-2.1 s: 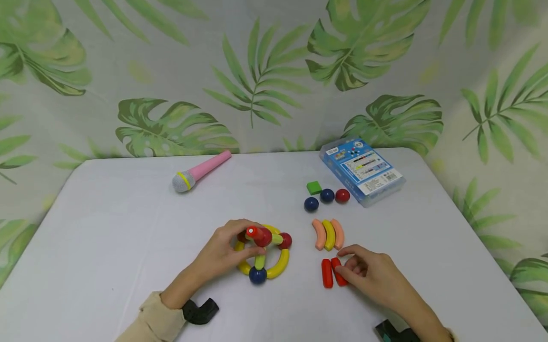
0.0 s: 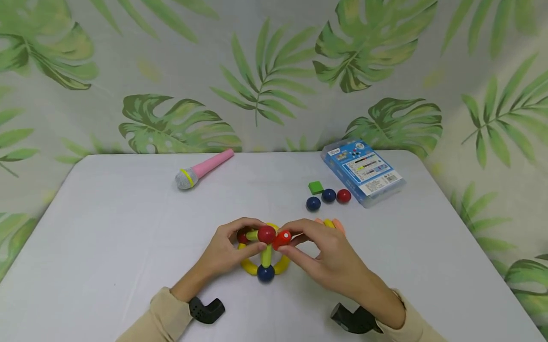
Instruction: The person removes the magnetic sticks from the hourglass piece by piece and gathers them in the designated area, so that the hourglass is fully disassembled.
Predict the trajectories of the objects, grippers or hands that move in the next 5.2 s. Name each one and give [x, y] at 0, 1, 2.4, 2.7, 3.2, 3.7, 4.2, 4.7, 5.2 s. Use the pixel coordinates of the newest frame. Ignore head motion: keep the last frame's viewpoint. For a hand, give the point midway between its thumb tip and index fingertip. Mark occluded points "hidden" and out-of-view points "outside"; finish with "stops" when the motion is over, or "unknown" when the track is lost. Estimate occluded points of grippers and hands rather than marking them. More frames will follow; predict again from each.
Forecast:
red magnetic stick: [283, 239] [351, 266] hidden hidden hidden hidden [344, 270] stops
red magnetic ball: [266, 235] [266, 235] [268, 235] [269, 237] [270, 237] [270, 231] [291, 196] [299, 200] [298, 202]
dark blue magnetic ball: [265, 273] [265, 273] [265, 273] [265, 273] [265, 273] [276, 279] stops
right hand: [285, 241] [351, 258] [273, 236] [271, 239] [270, 238] [270, 233] [291, 199] [300, 202] [291, 207]

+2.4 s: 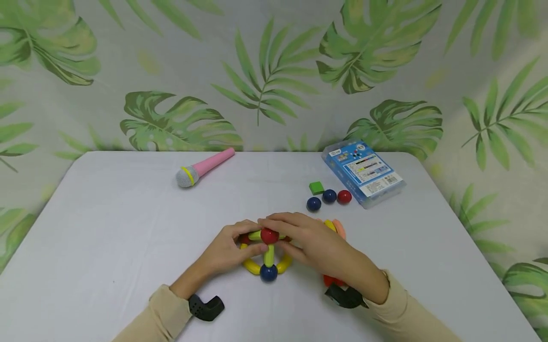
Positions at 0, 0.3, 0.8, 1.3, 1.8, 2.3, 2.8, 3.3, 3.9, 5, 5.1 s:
red magnetic ball: [269, 235] [270, 236] [271, 236] [271, 230] [293, 196] [300, 200] [299, 202] [301, 207] stops
light green magnetic stick: [255, 236] [255, 236] [256, 236] [259, 236] [262, 236] [262, 237] [262, 237] [262, 240] [262, 243] [353, 253] [357, 261]
left hand: [273, 238] [274, 239] [273, 239] [272, 239] [273, 239] [273, 240] [273, 241] [270, 242] [264, 245] stops
right hand: [274, 235] [272, 239] [271, 238] [271, 232] [292, 199] [300, 202] [292, 206] [267, 242] [267, 245] [354, 244] [359, 251]

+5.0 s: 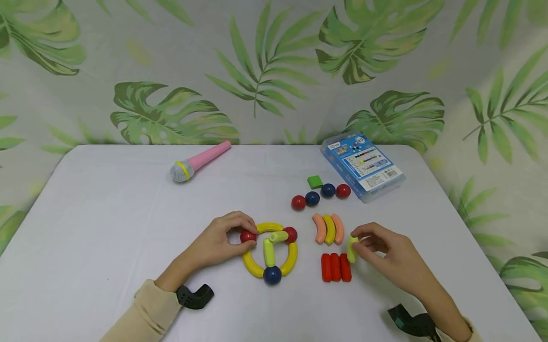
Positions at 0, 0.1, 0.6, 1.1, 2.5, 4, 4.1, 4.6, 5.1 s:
light green magnetic stick: [352, 250] [356, 258] [352, 269] stops
light green magnetic stick: [279, 237] [279, 237] [279, 237] [279, 237] [282, 247] [358, 268] stops
light green magnetic stick: [269, 253] [269, 253] [269, 253] [269, 253] [258, 257] stops
red magnetic ball: [289, 235] [289, 235] [289, 235] [289, 235] [286, 255] stops
dark blue magnetic ball: [272, 276] [272, 276] [272, 276] [272, 276] [249, 280] stops
yellow curved magnetic stick: [291, 260] [291, 260] [291, 260] [291, 260] [276, 279] stops
yellow curved magnetic stick: [251, 265] [251, 265] [251, 265] [251, 265] [239, 262] stops
right hand: [353, 241] [357, 247] [353, 255] [346, 248] [286, 250] [356, 267] [355, 266] [342, 253] [290, 258]

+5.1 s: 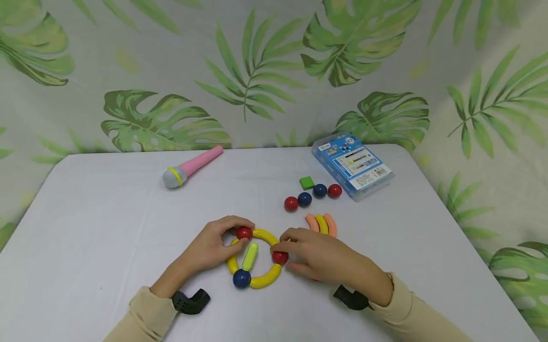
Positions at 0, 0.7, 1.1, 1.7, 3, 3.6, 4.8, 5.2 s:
light green magnetic stick: [250, 256] [250, 256] [261, 250] [248, 254] stops
red magnetic ball: [280, 256] [284, 257] [298, 246] [286, 253] [340, 201] [352, 196] stops
dark blue magnetic ball: [241, 278] [241, 278] [262, 273] [250, 277] [257, 276] stops
yellow curved magnetic stick: [267, 278] [267, 278] [283, 266] [268, 263] [273, 253] stops
right hand: [283, 258] [283, 261] [296, 248] [283, 254] [339, 202] [352, 198] [298, 241] [264, 283]

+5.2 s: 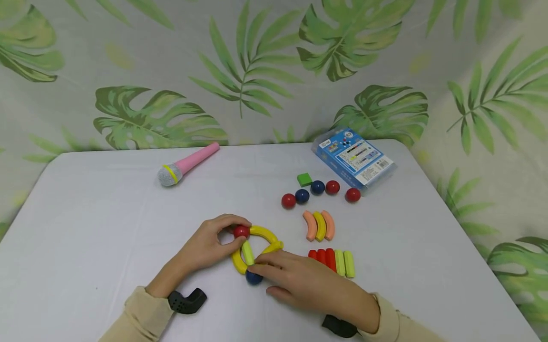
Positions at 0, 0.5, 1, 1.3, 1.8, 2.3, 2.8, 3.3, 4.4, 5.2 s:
light green magnetic stick: [247, 252] [249, 256] [238, 279] [237, 250] stops
dark blue magnetic ball: [253, 276] [257, 282] [262, 282] [263, 281] [267, 279] [272, 277] [274, 278] [289, 253] [337, 199] [337, 199]
yellow curved magnetic stick: [272, 248] [277, 251] [251, 255] [254, 254] [260, 253] [256, 253] [256, 261] [263, 262] stops
yellow curved magnetic stick: [238, 260] [240, 265] [237, 302] [238, 298] [240, 295] [235, 283] stops
right hand: [261, 282] [258, 286] [255, 296] [256, 294] [258, 292] [263, 283] [267, 278] [280, 253] [336, 201] [324, 210]

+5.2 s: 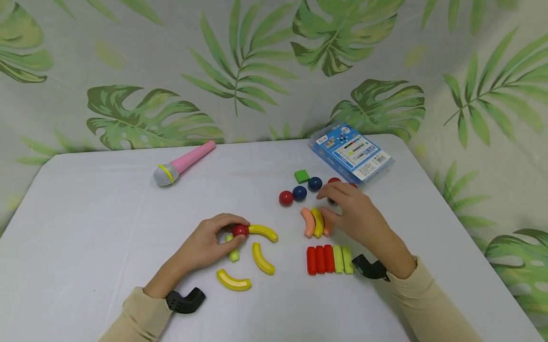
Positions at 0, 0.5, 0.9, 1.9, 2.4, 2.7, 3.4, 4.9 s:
yellow curved magnetic stick: [261, 260] [257, 255] [257, 255] [277, 261] [330, 209] [339, 216] [335, 222] [334, 222]
yellow curved magnetic stick: [265, 231] [265, 231] [265, 231] [265, 231] [265, 231] [265, 231] [265, 231] [261, 245]
right hand: [321, 207] [264, 273] [265, 275] [278, 260] [333, 213] [342, 213] [337, 218] [267, 258]

